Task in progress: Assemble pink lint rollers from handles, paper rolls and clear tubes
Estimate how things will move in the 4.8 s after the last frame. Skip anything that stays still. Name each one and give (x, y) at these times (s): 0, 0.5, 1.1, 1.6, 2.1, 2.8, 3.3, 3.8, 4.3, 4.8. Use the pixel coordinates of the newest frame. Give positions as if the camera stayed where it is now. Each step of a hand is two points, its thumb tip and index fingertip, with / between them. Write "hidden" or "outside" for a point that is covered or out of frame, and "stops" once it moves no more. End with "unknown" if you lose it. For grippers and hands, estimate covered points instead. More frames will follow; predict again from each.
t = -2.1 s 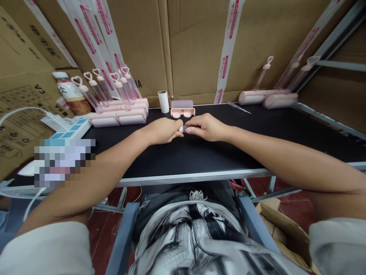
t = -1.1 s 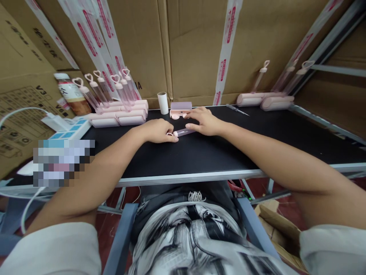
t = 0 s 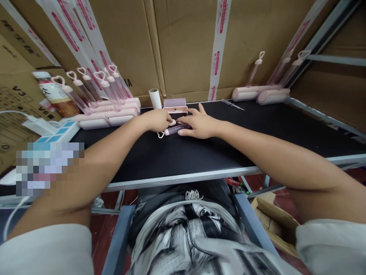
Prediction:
clear tube handle with pink heart loop: (173, 130) (173, 130) (171, 138) (173, 137) (173, 137) (177, 146) (177, 146) (194, 155) (148, 138) (151, 134)
white paper roll: (155, 99) (156, 102) (166, 112) (168, 115) (167, 115) (170, 117) stops
small pink end cap: (176, 117) (176, 117) (176, 117) (176, 117) (176, 117) (182, 124) (187, 123) (189, 118) (190, 112) (182, 97)
left hand: (169, 125)/(172, 126) (157, 99)/(154, 94) (168, 107)/(161, 101) (170, 110)/(165, 102) (169, 111)/(164, 101) (172, 115)/(167, 98) (172, 115)/(167, 95) (195, 164)/(200, 155) (154, 133)/(154, 127) (159, 122)/(154, 111)
right hand: (178, 133)/(175, 124) (181, 132)/(183, 131) (181, 138)/(179, 137) (181, 138)/(179, 137) (181, 138)/(179, 137) (182, 124)/(183, 124) (188, 127)/(189, 128) (187, 126)/(187, 124) (190, 113)/(185, 113) (182, 97)/(185, 100)

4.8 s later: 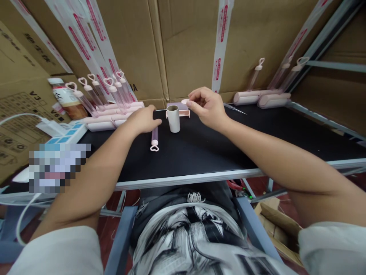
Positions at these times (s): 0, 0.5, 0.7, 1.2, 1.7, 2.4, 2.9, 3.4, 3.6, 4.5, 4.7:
clear tube handle with pink heart loop: (155, 136) (154, 146) stops
white paper roll: (174, 120) (175, 122) (174, 122) (175, 122) (176, 119) (178, 115) (168, 107) (171, 112) (174, 114) (182, 121) (183, 124)
small pink end cap: (185, 102) (171, 107) (170, 106) (173, 108) (175, 108) (180, 105) (165, 92) (168, 98) (171, 100) (179, 108) (178, 111)
pink roller housing: (184, 113) hidden hidden hidden (185, 114) (189, 112) (188, 115) (188, 122) (188, 123) (192, 125) (193, 126)
left hand: (162, 124)/(158, 114) (179, 119)/(173, 101) (178, 119)/(172, 101) (177, 120)/(174, 102) (177, 122)/(176, 108) (177, 128)/(179, 102) (172, 119)/(165, 87) (175, 122)/(165, 94) (177, 124)/(168, 97) (185, 131)/(180, 109) (189, 122)/(181, 111)
right hand: (185, 102)/(188, 104) (173, 109)/(172, 111) (176, 112)/(172, 111) (177, 115)/(170, 110) (188, 110)/(187, 111) (197, 108)/(193, 106) (197, 102)/(195, 104) (189, 105)/(192, 109) (188, 106)/(191, 109) (183, 96)/(190, 107) (182, 95)/(188, 107)

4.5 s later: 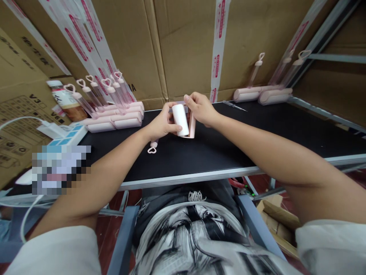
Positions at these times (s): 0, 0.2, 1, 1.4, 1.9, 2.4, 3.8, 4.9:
clear tube handle with pink heart loop: (153, 145) (153, 145) (153, 145) (153, 145) (153, 145) (153, 145) hidden (175, 129)
white paper roll: (181, 120) (182, 123) (175, 124) (180, 118) (182, 111) (184, 112) (177, 117) (149, 109)
small pink end cap: (178, 106) (177, 110) (170, 109) (174, 100) (179, 97) (180, 97) hidden hidden
pink roller housing: (192, 124) (193, 124) (184, 124) (190, 122) (191, 110) (191, 108) (186, 120) (159, 110)
left hand: (184, 130)/(179, 108) (188, 121)/(179, 109) (184, 107)/(177, 106) (186, 106)/(180, 92) (192, 115)/(179, 92) (193, 113)/(182, 89) (179, 101)/(177, 94) (158, 100)/(159, 92)
right hand: (182, 94)/(189, 105) (180, 93)/(187, 106) (177, 100)/(181, 104) (187, 91)/(182, 95) (192, 87)/(186, 91) (192, 85)/(191, 90) (180, 95)/(178, 94) (180, 131)/(174, 128)

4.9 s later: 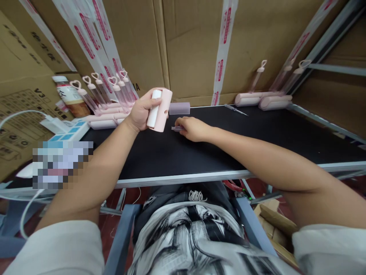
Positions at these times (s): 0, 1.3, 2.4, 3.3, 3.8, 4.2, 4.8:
clear tube handle with pink heart loop: (178, 129) (179, 124) (188, 104) (216, 83) (209, 88) (207, 90) (206, 91)
white paper roll: (154, 108) (165, 118) (173, 95) (178, 97) (181, 98) (179, 101) (179, 102)
pink roller housing: (164, 110) (172, 122) (181, 98) (198, 75) (189, 97) (187, 100) (188, 101)
translucent purple roller cover: (180, 108) (180, 108) (180, 108) (175, 102) (172, 101) (173, 104) (174, 105)
left hand: (164, 100)/(164, 92) (176, 116)/(173, 104) (161, 93)/(163, 96) (173, 108)/(170, 103) (173, 104)/(173, 101) (176, 106)/(175, 104) (178, 106)/(173, 103)
right hand: (181, 131)/(176, 128) (174, 124)/(175, 130) (188, 107)/(191, 111) (198, 80)/(204, 77) (214, 72)/(198, 87) (206, 76)/(195, 90) (208, 73)/(196, 91)

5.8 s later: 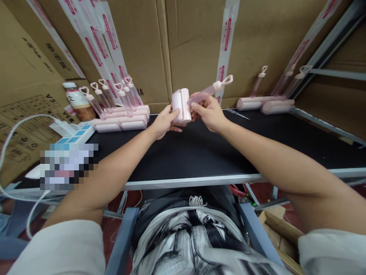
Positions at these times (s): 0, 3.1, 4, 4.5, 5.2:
clear tube handle with pink heart loop: (206, 93) hidden (267, 87) stops
pink roller housing: (186, 106) hidden (258, 105) stops
translucent purple roller cover: (177, 108) hidden (258, 111) stops
pink lint roller with clear handle: (133, 120) (133, 120) (176, 119) (167, 102) (170, 115)
translucent purple roller cover: (134, 126) (134, 126) (178, 126) (186, 118) (206, 113)
pink heart loop cap: (120, 89) (120, 89) (153, 85) (123, 70) (146, 78)
left hand: (182, 107)/(181, 107) (164, 101)/(162, 104) (173, 106)/(167, 110) (156, 86)/(151, 96) (166, 101)/(161, 104)

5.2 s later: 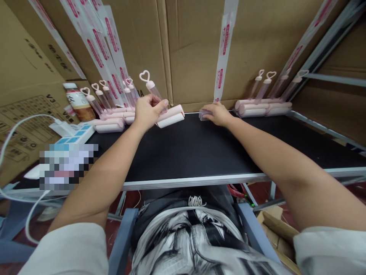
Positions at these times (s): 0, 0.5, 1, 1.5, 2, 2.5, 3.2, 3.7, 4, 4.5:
pink lint roller with clear handle: (170, 116) (186, 111) (205, 110) (206, 109) (209, 109) (207, 111) (187, 116) (182, 130) (180, 130) (176, 127)
pink heart loop cap: (147, 79) (146, 97) (172, 114) (171, 123) (170, 132) (168, 131) hidden hidden hidden hidden
left hand: (166, 102)/(161, 105) (176, 97)/(171, 107) (175, 117)/(174, 105) (177, 117)/(173, 113) (170, 137)/(171, 134) (171, 136)/(171, 130) (197, 119)/(188, 111) (182, 110)/(174, 116) (180, 110)/(172, 116) (179, 108)/(171, 113)
right hand: (203, 117)/(201, 110) (188, 115)/(187, 103) (200, 100)/(205, 96) (199, 99)/(204, 96) (202, 100)/(208, 96) (200, 102)/(204, 98) (180, 127)/(182, 107) (175, 130)/(176, 122) (174, 128)/(176, 124) (171, 122)/(175, 120)

